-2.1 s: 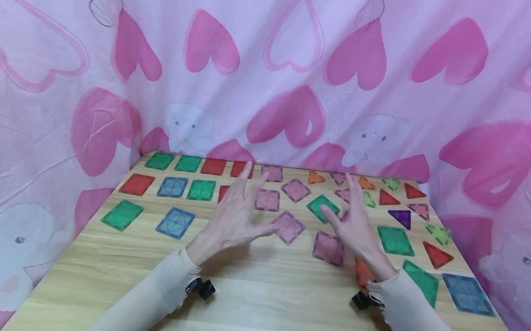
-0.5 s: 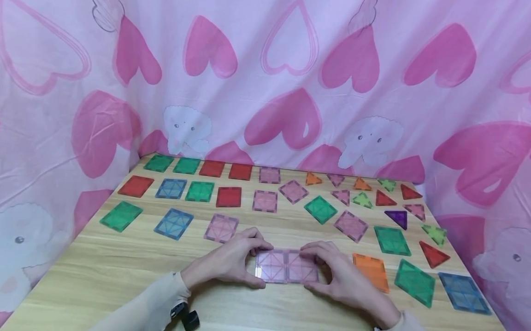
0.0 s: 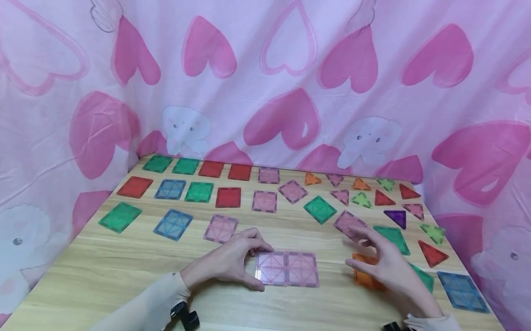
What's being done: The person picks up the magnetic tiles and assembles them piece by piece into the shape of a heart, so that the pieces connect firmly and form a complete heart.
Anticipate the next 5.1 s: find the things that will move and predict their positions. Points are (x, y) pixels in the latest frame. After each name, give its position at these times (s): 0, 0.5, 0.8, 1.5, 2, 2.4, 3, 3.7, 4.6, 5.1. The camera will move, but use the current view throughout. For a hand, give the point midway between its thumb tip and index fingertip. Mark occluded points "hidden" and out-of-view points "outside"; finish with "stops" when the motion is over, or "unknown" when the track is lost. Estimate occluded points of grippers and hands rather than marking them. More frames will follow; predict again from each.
orange square tile: (368, 272) (368, 272) (371, 270) (314, 246) (304, 247) (304, 242) stops
green square tile: (421, 279) (421, 279) (421, 279) (421, 279) (421, 279) (421, 279) (415, 281) (399, 270) (281, 238) (276, 240)
left hand: (271, 273) (270, 273) (270, 273) (270, 279) (269, 278) (269, 278) (270, 276) (270, 274) (267, 256) (268, 256)
right hand: (347, 245) (372, 266) (369, 275) (313, 247) (305, 244) (343, 237) (413, 267) (396, 267) (276, 238) (272, 236)

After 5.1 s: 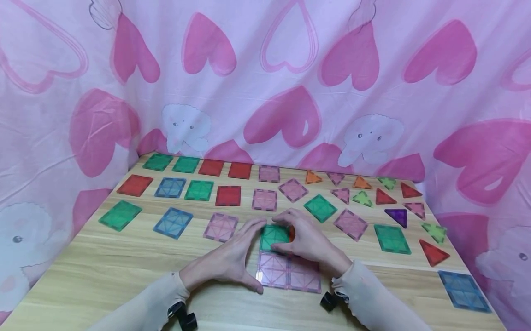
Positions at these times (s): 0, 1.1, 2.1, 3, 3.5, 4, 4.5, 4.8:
blue square tile: (465, 292) (465, 292) (439, 270) (324, 236) stops
right hand: (272, 234) (433, 232) (436, 262) (326, 236) (326, 238) (379, 220) (396, 246) (393, 258)

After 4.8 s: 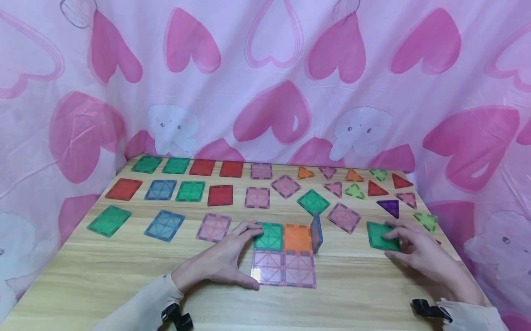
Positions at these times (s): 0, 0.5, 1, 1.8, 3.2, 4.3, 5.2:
green square tile: (384, 236) (367, 245) (329, 269) (320, 262) stops
green square tile: (313, 202) (313, 202) (313, 202) (313, 202) (313, 202) (305, 211) (299, 215)
left hand: (264, 258) (264, 259) (264, 259) (264, 258) (313, 197) (305, 205) (294, 220)
right hand: (386, 250) (368, 246) (332, 272) (324, 266) (321, 258) stops

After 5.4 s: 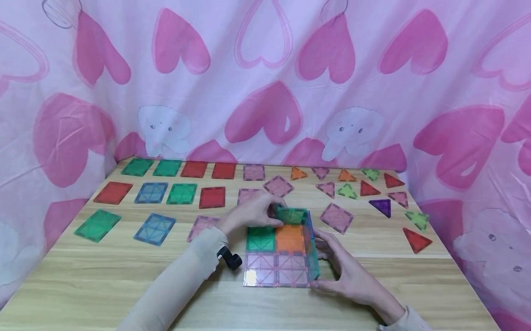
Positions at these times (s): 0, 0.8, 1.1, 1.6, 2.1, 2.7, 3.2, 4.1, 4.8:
pink square tile: (248, 196) (251, 202) (251, 194) (256, 205) (262, 214) stops
pink square tile: (336, 218) (336, 218) (336, 218) (336, 218) (336, 218) (336, 218) (341, 220) (325, 286) (327, 287)
left hand: (286, 220) (250, 206) (251, 195) (254, 210) (255, 223) stops

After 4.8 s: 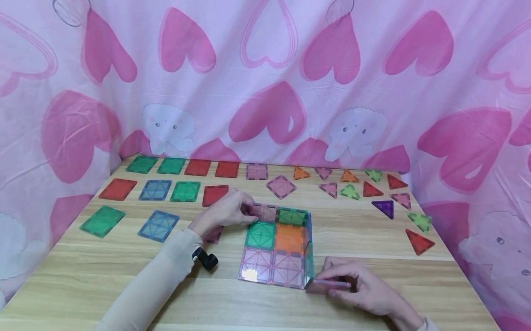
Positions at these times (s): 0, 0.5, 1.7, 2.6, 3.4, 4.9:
pink square tile: (329, 287) (326, 298) (289, 282) (295, 267) stops
pink square tile: (214, 234) (214, 234) (214, 234) (214, 234) (210, 229) (259, 262)
left hand: (255, 221) (256, 221) (256, 220) (253, 203) (210, 225) (262, 268)
right hand: (325, 288) (327, 298) (307, 258) (305, 251) stops

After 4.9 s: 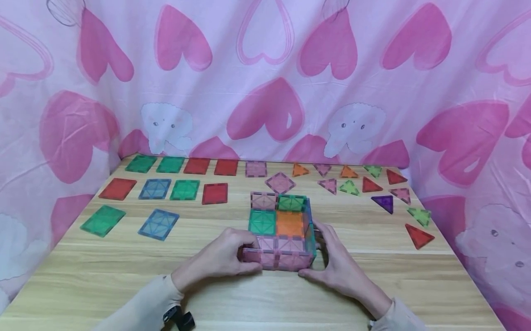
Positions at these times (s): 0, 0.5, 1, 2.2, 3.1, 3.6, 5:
red square tile: (215, 193) (215, 193) (217, 195) (248, 212) stops
pink square tile: (256, 169) (256, 169) (256, 169) (256, 169) (256, 169) (249, 186) (242, 239)
left hand: (261, 265) (231, 196) (224, 197) (245, 200) (253, 184) (249, 191) (242, 240)

